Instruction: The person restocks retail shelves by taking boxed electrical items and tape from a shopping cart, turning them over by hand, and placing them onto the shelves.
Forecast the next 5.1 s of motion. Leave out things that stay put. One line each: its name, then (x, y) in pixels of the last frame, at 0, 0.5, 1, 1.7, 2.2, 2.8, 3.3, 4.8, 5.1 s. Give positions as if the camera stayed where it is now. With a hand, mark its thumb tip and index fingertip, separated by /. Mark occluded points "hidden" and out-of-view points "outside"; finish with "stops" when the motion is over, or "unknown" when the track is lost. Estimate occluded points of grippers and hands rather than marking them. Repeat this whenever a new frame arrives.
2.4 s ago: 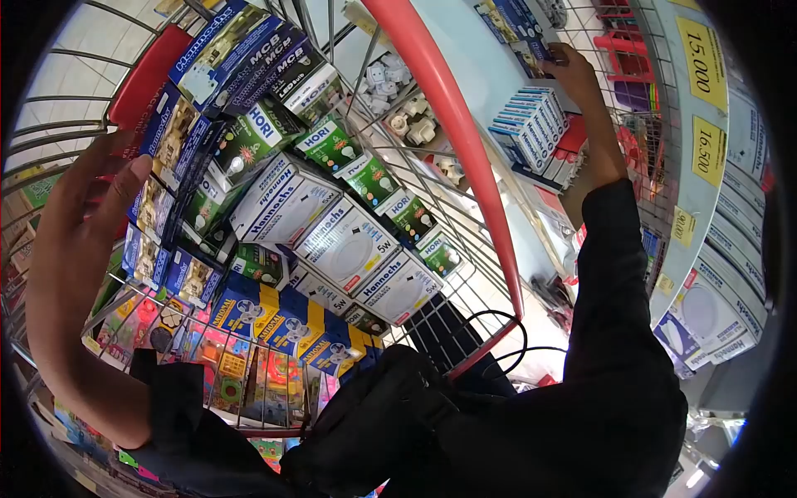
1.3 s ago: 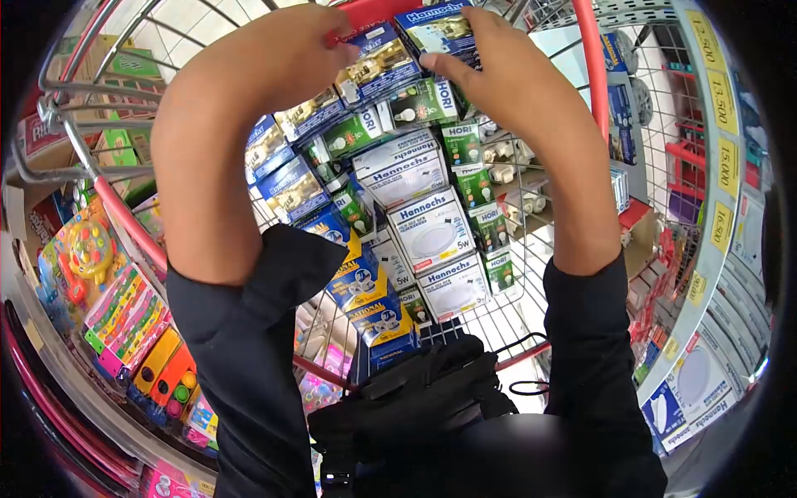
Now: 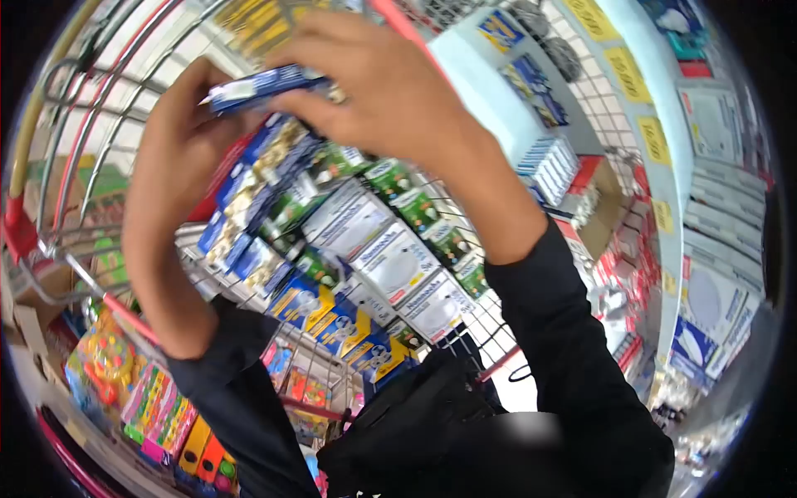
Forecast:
blue Hannochs circuit breaker box: (265, 87) (546, 136) (547, 112) (554, 112) (552, 110) (508, 122) (508, 122) hidden hidden
purple Hannochs circuit breaker box: (336, 97) (336, 97) (336, 97) (336, 97) (336, 97) (336, 97) (321, 104) (530, 85) (544, 123)
left hand: (249, 118)/(234, 92) (237, 147)/(219, 125) (246, 142)/(228, 123) (247, 143)/(224, 124) (248, 142)/(226, 125) (228, 146)/(224, 123) (261, 148)/(248, 131) (224, 122)/(219, 92) (238, 132)/(231, 118)
right hand: (289, 103)/(284, 68) (560, 157)/(579, 138) (545, 116)/(556, 106) (538, 123)/(577, 97) (543, 124)/(561, 107) (568, 101)/(574, 81) (310, 144)/(325, 98) (531, 99)/(546, 77) (551, 131)/(561, 119)

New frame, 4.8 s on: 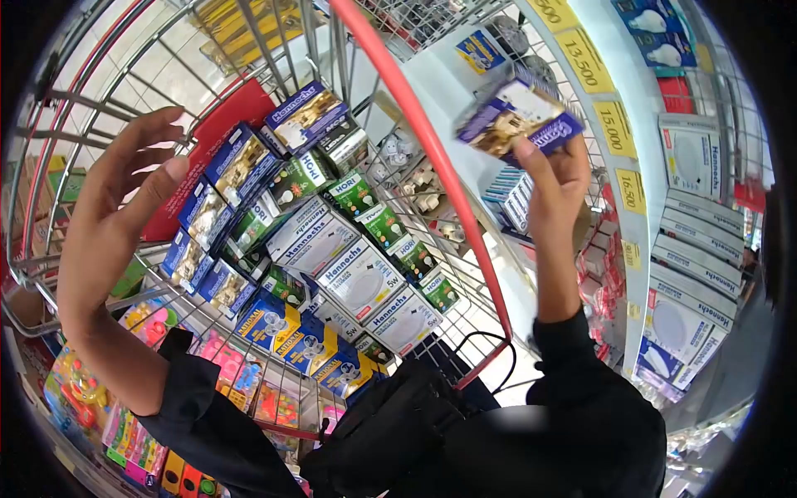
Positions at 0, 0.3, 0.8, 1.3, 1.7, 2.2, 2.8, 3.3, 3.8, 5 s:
purple Hannochs circuit breaker box: (517, 120) (520, 141) (513, 142) (518, 140) (512, 144) (512, 144) (512, 144) (512, 144) (512, 144) hidden
purple Hannochs 10A circuit breaker box: (305, 116) (305, 116) (305, 116) (305, 116) (305, 116) (286, 118) (296, 120) (246, 116) (254, 125) (556, 149)
left hand: (180, 163)/(175, 120) (196, 169)/(190, 145) (200, 169)/(192, 142) (206, 171)/(197, 147) (211, 168)/(199, 145) (191, 176)/(181, 161) (228, 179)/(209, 162) (235, 132)/(229, 115) (234, 164)/(220, 133) (206, 151)/(193, 150)
right hand: (517, 139)/(536, 114) (527, 151)/(538, 138) (514, 154)/(527, 141) (512, 148)/(541, 122) (519, 131)/(542, 116) (283, 149)/(285, 98) (290, 164)/(283, 124) (248, 198)/(257, 120) (279, 149)/(286, 82) (558, 170)/(563, 152)

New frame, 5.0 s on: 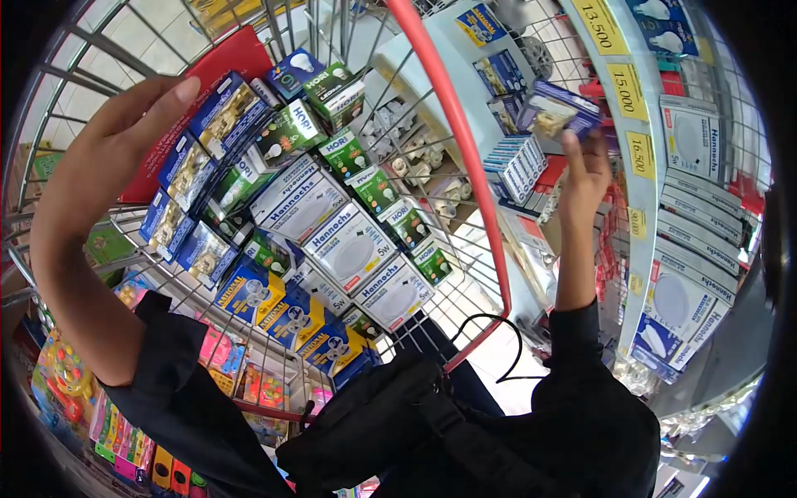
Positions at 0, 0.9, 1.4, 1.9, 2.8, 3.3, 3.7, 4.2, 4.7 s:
purple Hannochs 10A circuit breaker box: (559, 112) (517, 113) stops
blue Hannochs 20A circuit breaker box: (227, 115) (227, 115) (227, 115) (227, 115) (241, 52) (262, 47) (267, 65) (265, 81) (323, 18)
left hand: (190, 82)/(177, 95) (173, 98)/(149, 104) (187, 114)/(175, 94) (161, 109)/(151, 106) (187, 57)/(175, 56) (223, 83)/(200, 53) (226, 102)/(206, 73) (242, 109)/(224, 75) (200, 128)/(186, 100)
right hand: (563, 132)/(566, 116) (504, 124)/(535, 99) (495, 116)/(538, 83) (499, 129)/(472, 101) (243, 66)/(262, 25) (286, 68)/(308, 11) (294, 75)/(293, 1) (280, 99)/(298, 72) (383, 45)/outside

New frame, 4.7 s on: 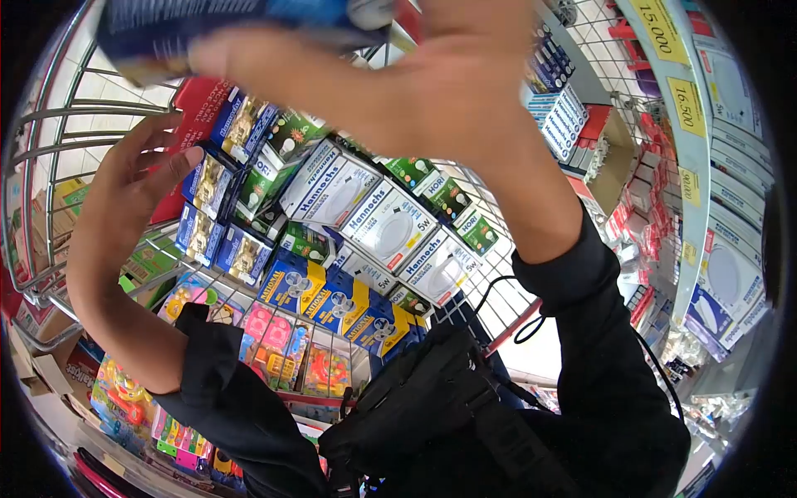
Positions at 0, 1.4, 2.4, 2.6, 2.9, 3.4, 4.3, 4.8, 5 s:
blue Hannochs 20A circuit breaker box: (243, 27) (530, 19) (521, 16) stops
blue Hannochs 20A circuit breaker box: (244, 124) (244, 124) (231, 127) (239, 124) (189, 118) (202, 68) (214, 71) (217, 73) (222, 82)
left hand: (195, 153)/(180, 126) (173, 146)/(157, 137) (164, 149)/(166, 133) (154, 149)/(156, 134) (155, 142)/(160, 138) (202, 120)/(194, 92) (180, 111)/(178, 77) (187, 111)/(175, 75) (194, 110)/(189, 80)
right hand: (305, 36)/outside (538, 6)/(533, 5) (233, 135)/(238, 79) (240, 133)/(248, 87) (191, 106)/(192, 60) (227, 77)/(217, 22) (257, 81)/(235, 25) (251, 89)/(235, 32) (237, 94)/(224, 36)

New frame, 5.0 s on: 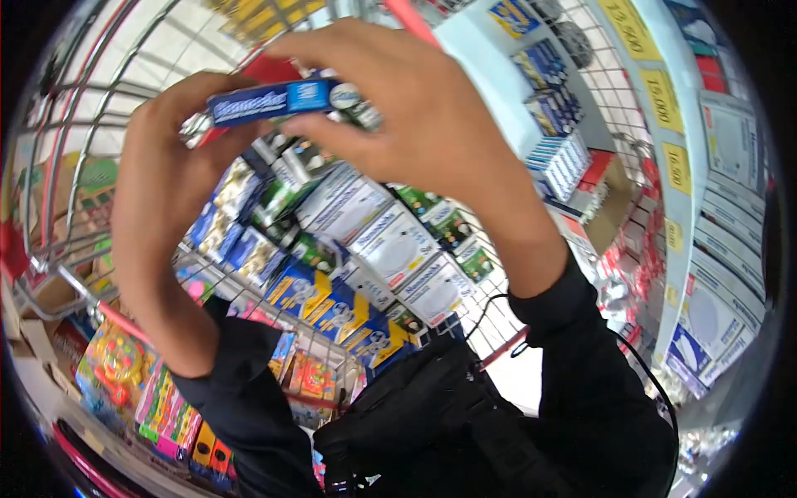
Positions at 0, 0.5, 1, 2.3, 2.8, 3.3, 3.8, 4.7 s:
blue Hannochs 20A circuit breaker box: (280, 102) (272, 113) (503, 42) (568, 48) (542, 67) stops
blue Hannochs 20A circuit breaker box: (237, 189) (237, 189) (237, 189) (237, 189) (237, 189) (237, 189) (230, 182) (272, 81)
left hand: (251, 123)/(247, 92) (247, 134)/(247, 102) (211, 146)/(203, 114) (230, 148)/(204, 131) (233, 147)/(207, 132) (236, 147)/(212, 131) (181, 161)/(191, 142) (233, 124)/(234, 81)
right hand: (301, 122)/(299, 66) (317, 125)/(328, 101) (560, 40)/(543, 7) (571, 61)/(580, 53) (533, 74)/(544, 65) (526, 63)/(538, 51) (235, 207)/(241, 151) (318, 85)/(305, 35)

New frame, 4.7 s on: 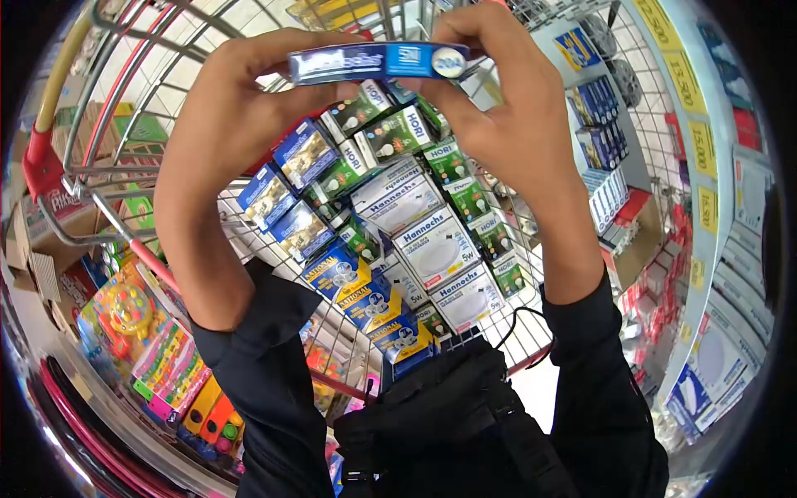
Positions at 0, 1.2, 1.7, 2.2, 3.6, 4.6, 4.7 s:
blue Hannochs 20A circuit breaker box: (377, 62) (420, 70) (608, 70) (595, 108) stops
left hand: (347, 90)/(352, 51) (324, 131)/(307, 104) (314, 117)/(294, 100) (318, 115)/(298, 101) (257, 126)/(275, 102) (315, 105)/(298, 82) (298, 98)/(289, 78)
right hand: (440, 76)/(446, 30) (453, 95)/(459, 78) (592, 68)/(627, 33) (587, 115)/(598, 105) (299, 166)/(311, 120) (410, 94)/(414, 60) (412, 92)/(417, 57)

